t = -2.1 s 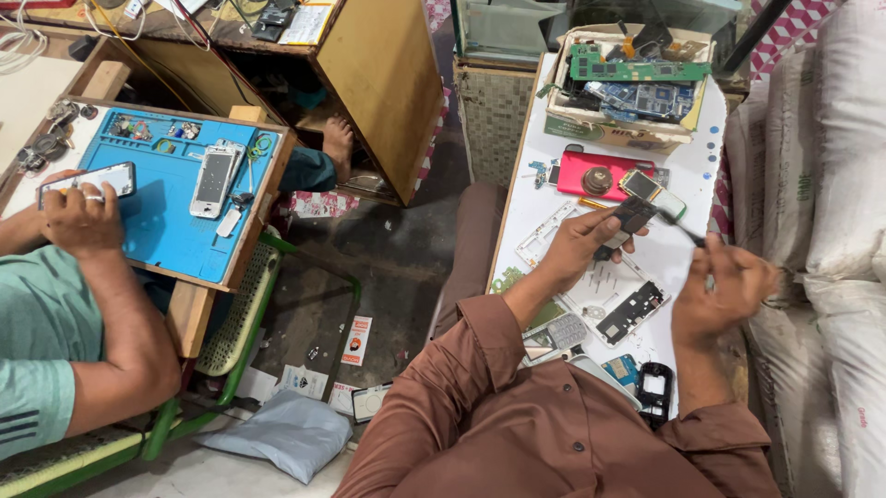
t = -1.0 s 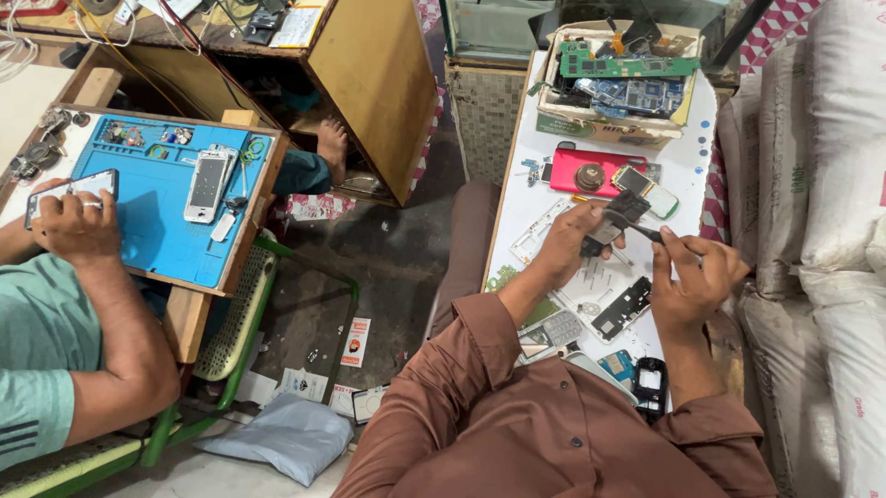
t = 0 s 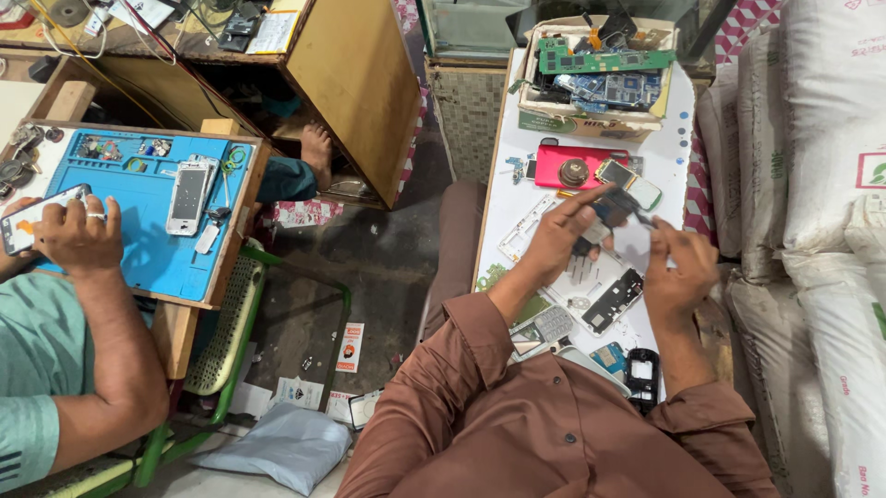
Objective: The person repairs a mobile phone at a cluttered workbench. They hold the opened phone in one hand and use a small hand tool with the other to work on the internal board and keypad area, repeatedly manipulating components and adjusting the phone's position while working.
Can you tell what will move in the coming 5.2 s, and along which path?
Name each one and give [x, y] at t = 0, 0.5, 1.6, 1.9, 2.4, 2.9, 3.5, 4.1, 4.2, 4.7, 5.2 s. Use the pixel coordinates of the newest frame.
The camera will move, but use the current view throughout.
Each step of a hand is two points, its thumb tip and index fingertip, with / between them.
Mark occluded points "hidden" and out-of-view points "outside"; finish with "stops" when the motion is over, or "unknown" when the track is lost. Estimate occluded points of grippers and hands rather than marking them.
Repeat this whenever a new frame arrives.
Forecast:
blue phone circuit board: [602, 221] [605, 225] [597, 224] [592, 220] [595, 221] [599, 226] [608, 207] [604, 212] [599, 214] [591, 205] [578, 197]
dark toothbrush: [655, 228] [660, 231] [653, 241] [651, 240] [645, 238] [658, 240] [641, 236] [654, 243] [628, 242] [636, 241] [641, 236]
left hand: [590, 206]/[608, 187] [593, 210]/[619, 191] [580, 207]/[607, 203] [574, 202]/[604, 205] [569, 205]/[611, 220] [591, 224]/[613, 217] [596, 225]/[600, 186] [551, 206]/[599, 189] [543, 203]/[596, 187] [555, 202]/[589, 183] [547, 196]/[576, 176]
right hand: [654, 230]/[659, 220] [651, 234]/[660, 225] [651, 240]/[653, 229] [650, 241]/[656, 228] [639, 246]/[644, 232] [658, 242]/[662, 237] [653, 247]/[652, 232] [652, 245]/[649, 234] [641, 251]/[636, 239] [640, 248]/[635, 236] [636, 242]/[638, 246]

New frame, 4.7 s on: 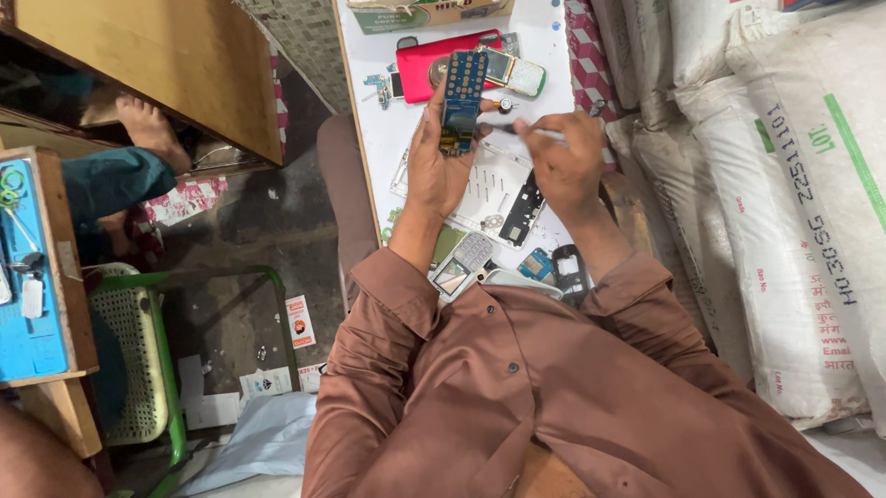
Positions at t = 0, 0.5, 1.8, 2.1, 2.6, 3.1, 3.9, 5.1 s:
blue phone circuit board: [462, 101] [446, 95] [485, 120] [472, 104] [464, 92] [460, 89] [463, 90] [471, 92]
dark toothbrush: [518, 129] [522, 122] [544, 106] [526, 116] [525, 107] [516, 111] [505, 123] [511, 126]
left hand: [421, 109]/[453, 74] [411, 104]/[437, 69] [423, 111]/[487, 88] [435, 104]/[465, 79] [429, 97]/[460, 66] [423, 96]/[451, 63] [427, 97]/[458, 63] [435, 107]/[466, 72]
right hand: [525, 136]/[515, 124] [519, 130]/[522, 134] [549, 109]/[554, 116] [535, 122]/[535, 114] [525, 115]/[528, 123] [514, 119]/[519, 126] [510, 126]/[516, 129] [515, 134]/[515, 116]

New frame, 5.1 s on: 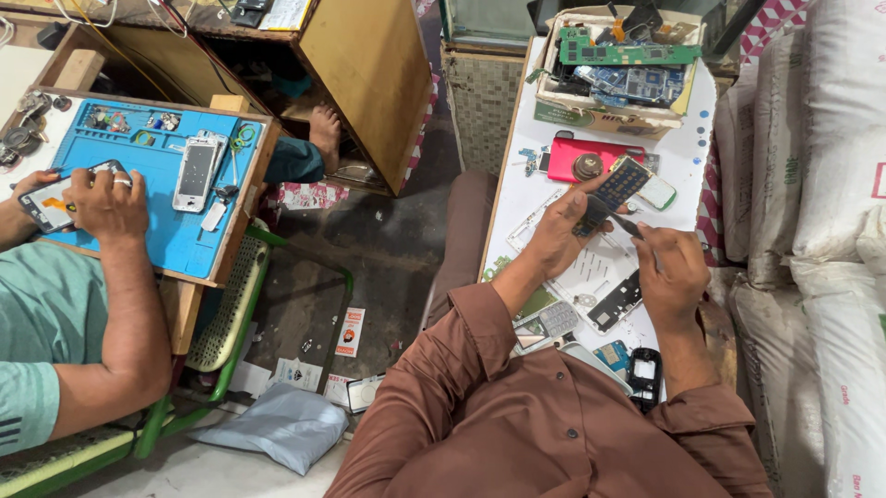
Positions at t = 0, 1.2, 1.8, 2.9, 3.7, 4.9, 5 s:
dark toothbrush: [637, 232] [644, 214] [657, 201] [653, 226] [647, 222] [652, 208] [654, 208]
left hand: [577, 195]/[609, 179] [590, 181]/[615, 170] [582, 176]/[611, 165] [583, 198]/[608, 189] [581, 192]/[606, 181] [615, 206]/[625, 178] [616, 207]/[626, 175]
right hand: [638, 241]/[645, 226] [650, 233]/[652, 224] [658, 229]/[660, 212] [650, 235]/[659, 217] [650, 226]/[652, 232] [655, 230]/[659, 211] [657, 231]/[661, 209]

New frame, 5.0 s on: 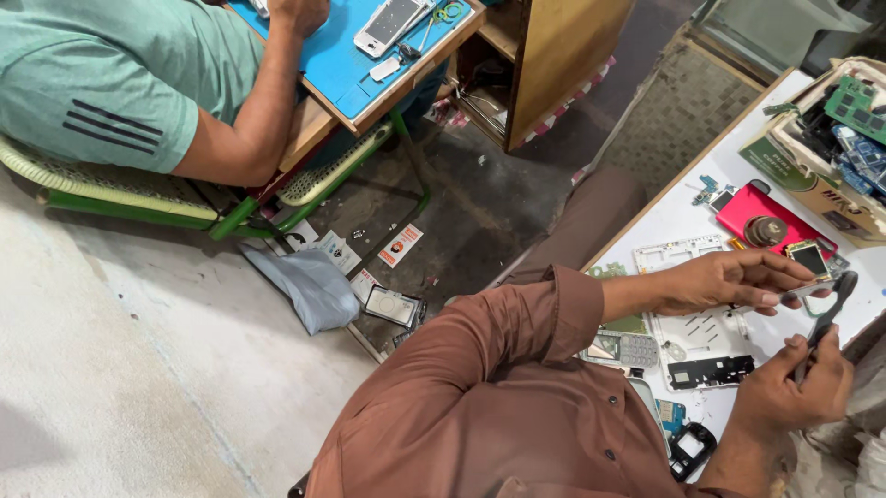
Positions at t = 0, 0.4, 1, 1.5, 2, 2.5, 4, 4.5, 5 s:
blue phone circuit board: [789, 293] [782, 296] [766, 299] [764, 303] [780, 308] [793, 301] [780, 312] [771, 308] [762, 309]
dark toothbrush: [821, 326] [808, 326] [817, 337] [805, 338] [808, 343] [829, 345] [812, 347] [800, 355] [802, 349]
left hand: [770, 300]/[801, 277] [772, 303]/[810, 271] [767, 321]/[804, 289] [765, 323]/[807, 286] [763, 329]/[807, 291] [767, 309]/[805, 276] [764, 319]/[792, 291] [757, 320]/[787, 286] [753, 319]/[781, 285]
right hand: [805, 349]/[828, 332] [793, 347]/[817, 333] [808, 348]/[837, 341] [794, 347]/[825, 340] [796, 354]/[829, 346] [810, 356]/[844, 347] [793, 357]/[828, 347] [787, 360]/[817, 349] [781, 361]/[820, 344]

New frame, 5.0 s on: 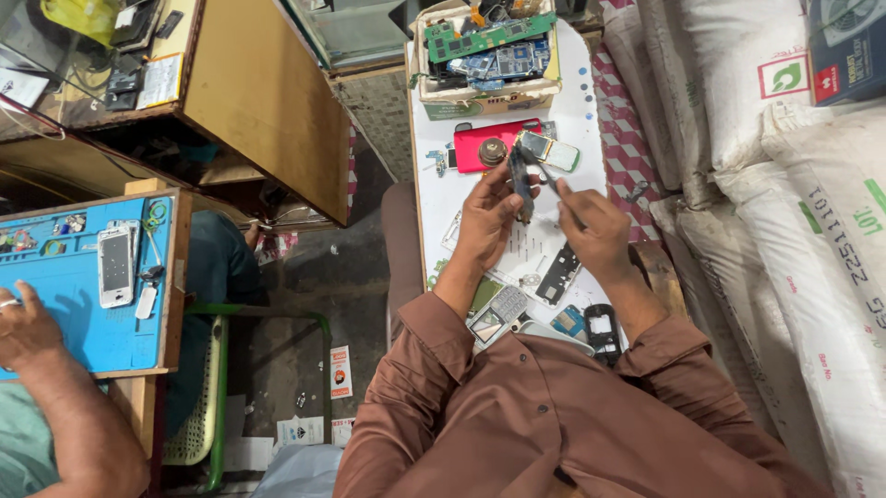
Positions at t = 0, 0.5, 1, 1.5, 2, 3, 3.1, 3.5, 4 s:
right hand: [560, 205]/[557, 177] [562, 203]/[561, 174] [560, 204]/[560, 177] [553, 214]/[543, 195] [556, 210]/[549, 191] [555, 211]/[549, 201] [558, 209]/[554, 184] [556, 212]/[552, 187] [552, 217]/[545, 193]

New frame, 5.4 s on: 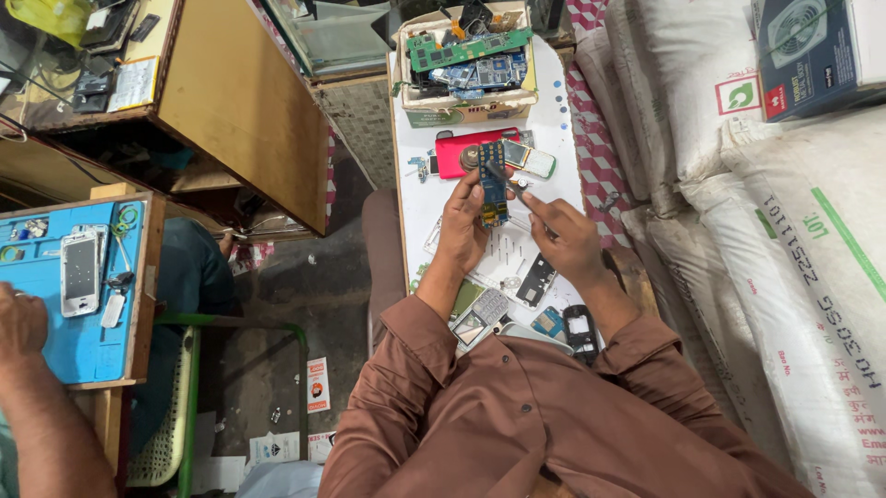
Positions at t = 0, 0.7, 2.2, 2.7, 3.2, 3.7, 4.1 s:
dark toothbrush: [522, 195] [534, 197] [531, 194] [534, 195] [519, 198] [546, 181] [535, 178]
right hand: [529, 217]/[525, 193] [535, 211]/[532, 185] [535, 213]/[530, 186] [534, 211]/[530, 185] [529, 220]/[521, 195] [547, 202]/[547, 181] [539, 195]/[539, 172]

